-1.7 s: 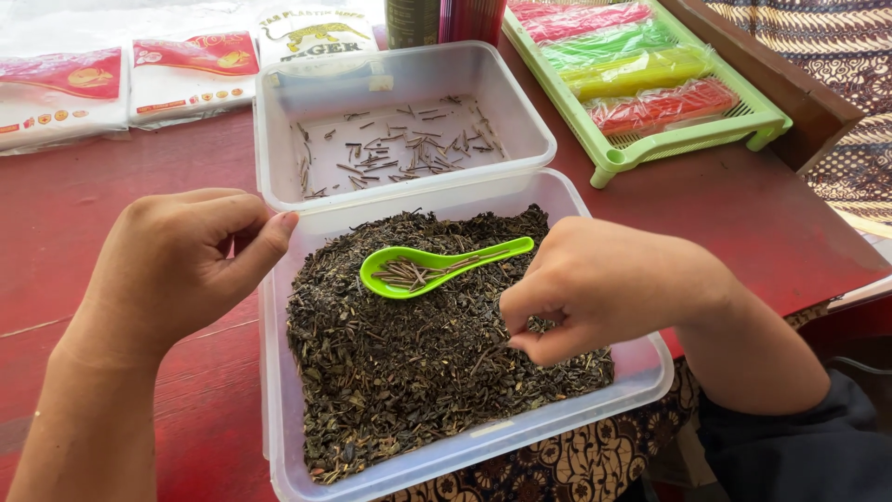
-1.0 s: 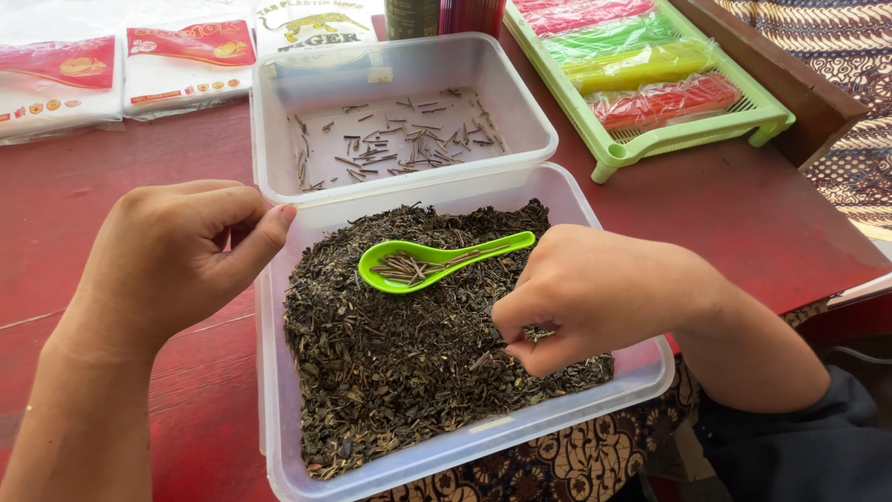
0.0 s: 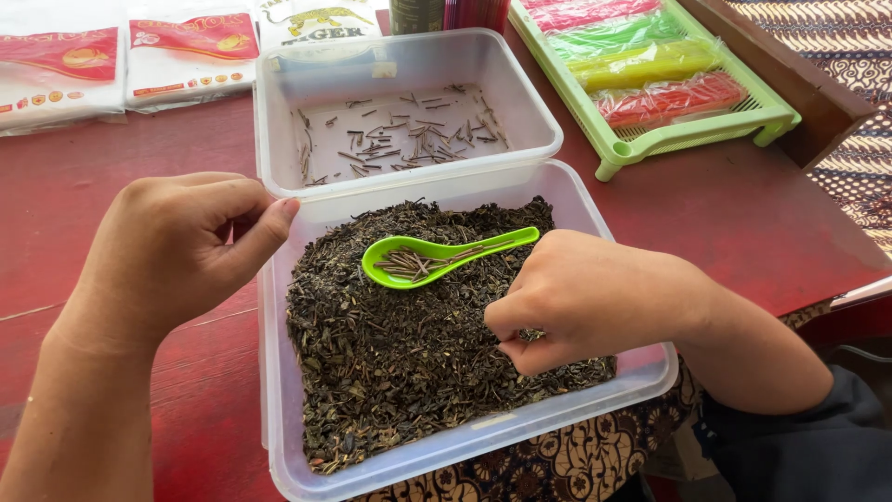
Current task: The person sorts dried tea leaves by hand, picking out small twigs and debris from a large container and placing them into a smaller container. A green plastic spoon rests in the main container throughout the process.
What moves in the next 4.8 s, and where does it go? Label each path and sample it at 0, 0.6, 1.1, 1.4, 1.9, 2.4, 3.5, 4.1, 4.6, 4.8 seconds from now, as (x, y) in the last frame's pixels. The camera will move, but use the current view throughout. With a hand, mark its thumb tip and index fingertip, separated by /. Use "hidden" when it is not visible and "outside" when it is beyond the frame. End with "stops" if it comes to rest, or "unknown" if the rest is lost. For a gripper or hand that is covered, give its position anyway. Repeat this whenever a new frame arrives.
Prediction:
thin brown tea twig: hidden hidden hidden hidden (485, 299) (448, 261) hidden hidden hidden hidden
right hand: (517, 334)/(539, 330) (510, 345)/(536, 341) (511, 347)/(537, 347) (507, 343)/(551, 333) (505, 293)/(542, 301) (475, 240)/(490, 255) (551, 318)/(579, 309) (540, 314)/(578, 302) (536, 322)/(575, 314) (534, 319)/(572, 310)

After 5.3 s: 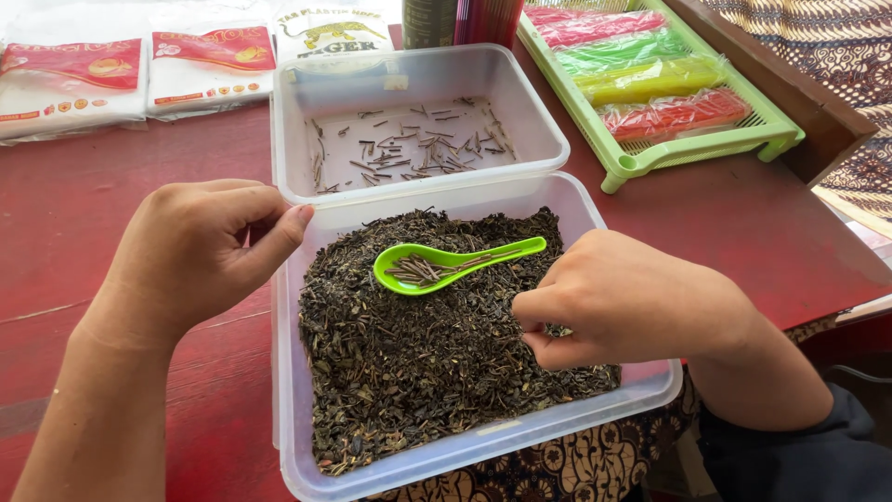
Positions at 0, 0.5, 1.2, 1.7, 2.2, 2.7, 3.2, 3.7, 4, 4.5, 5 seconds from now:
right hand: (536, 331)/(567, 325) (522, 341)/(552, 334) (551, 327)/(578, 322) (553, 323)/(587, 318) (554, 322)/(588, 321) (548, 328)/(581, 325) (550, 322)/(578, 322) (550, 316)/(576, 317) (559, 315)/(582, 317) (549, 332)/(585, 328) (542, 334)/(577, 330)

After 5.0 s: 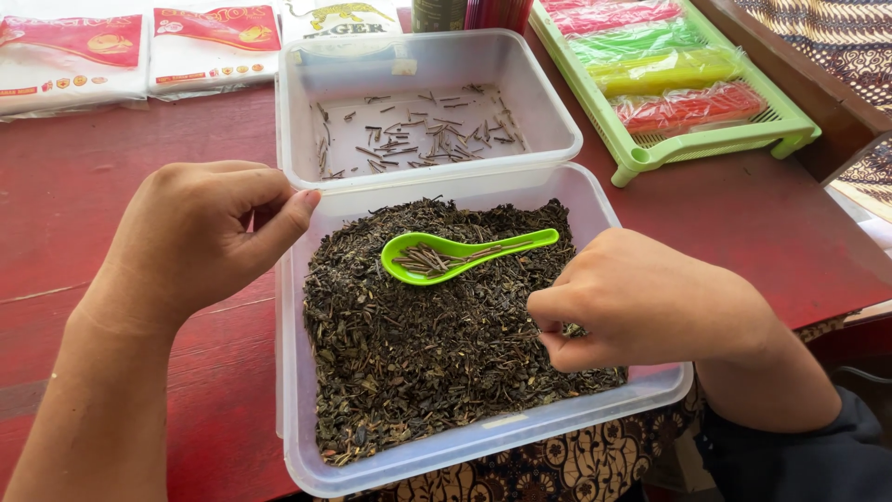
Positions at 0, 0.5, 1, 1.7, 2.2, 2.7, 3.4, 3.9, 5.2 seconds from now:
thin brown tea twig: hidden hidden (530, 324) (541, 314) (535, 314) (534, 310) (503, 268) (466, 237) (453, 256)
left hand: (305, 195)/(242, 238) (306, 194)/(243, 237) (305, 194)/(241, 235) (307, 196)/(243, 237) (307, 196)/(243, 237) (307, 195)/(242, 236) (309, 196)/(245, 233) (319, 199)/(259, 233) (315, 201)/(274, 232)
right hand: (550, 328)/(586, 324) (550, 325)/(583, 319) (560, 318)/(589, 315) (570, 306)/(595, 310) (563, 307)/(591, 308) (562, 298)/(594, 304) (543, 264)/(572, 275) (501, 240)/(516, 246) (480, 240)/(513, 237)

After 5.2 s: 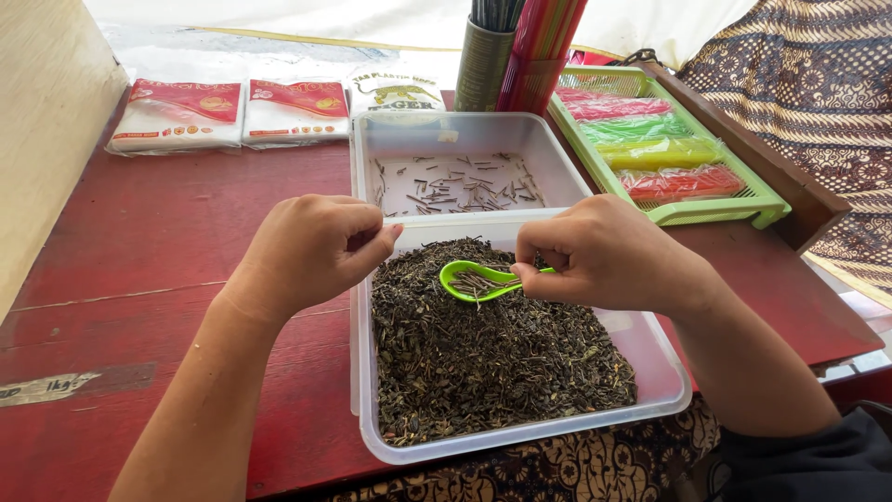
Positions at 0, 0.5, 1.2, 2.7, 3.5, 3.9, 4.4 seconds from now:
thin brown tea twig: (498, 280) (498, 326) (499, 286) (488, 289) (557, 351) hidden hidden
left hand: (389, 232)/(354, 254) (391, 232)/(354, 254) (391, 232)/(354, 254) (388, 232)/(349, 254) (384, 229)/(338, 252) (385, 229)/(344, 255) (383, 227)/(336, 253)
right hand: (519, 269)/(547, 267) (522, 322)/(543, 322) (517, 291)/(546, 291) (507, 291)/(537, 287) (585, 343)/(607, 341) (573, 348)/(600, 340) (572, 346)/(592, 337)

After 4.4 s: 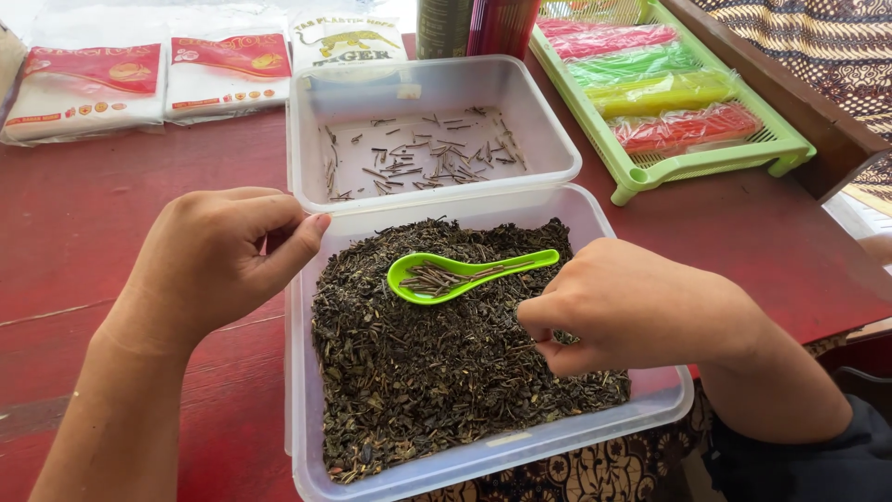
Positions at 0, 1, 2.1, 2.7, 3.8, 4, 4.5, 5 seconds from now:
right hand: (554, 341)/(576, 331) (554, 334)/(578, 331) (551, 338)/(568, 331) (546, 346)/(560, 340) (546, 346)/(557, 341) (547, 344)/(562, 338) stops

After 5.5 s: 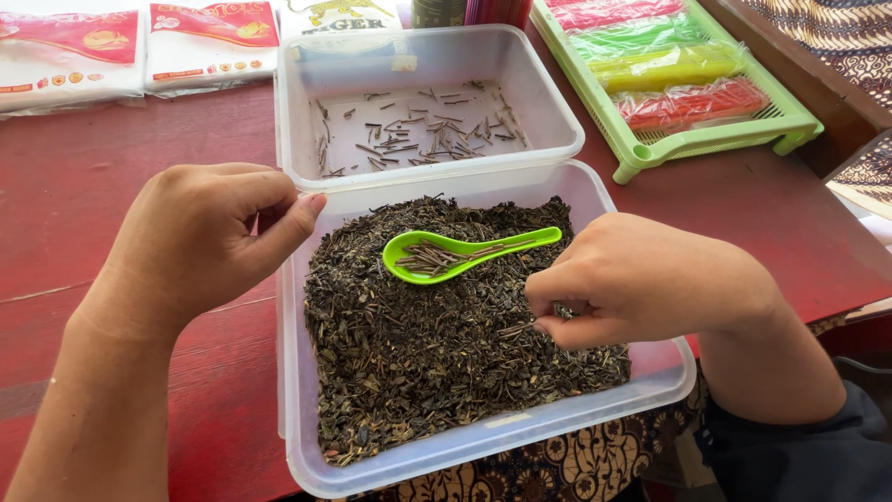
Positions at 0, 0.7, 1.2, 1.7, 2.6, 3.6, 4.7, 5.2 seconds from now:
thin brown tea twig: (519, 329) (520, 331) (520, 332) (519, 327) (516, 316) (465, 243) (513, 324) (512, 323)
right hand: (544, 321)/(579, 314) (549, 321)/(586, 314) (552, 325)/(580, 323) (545, 328)/(573, 319) (538, 312)/(565, 315) (494, 245)/(508, 249) (541, 320)/(573, 314) (541, 317)/(572, 314)

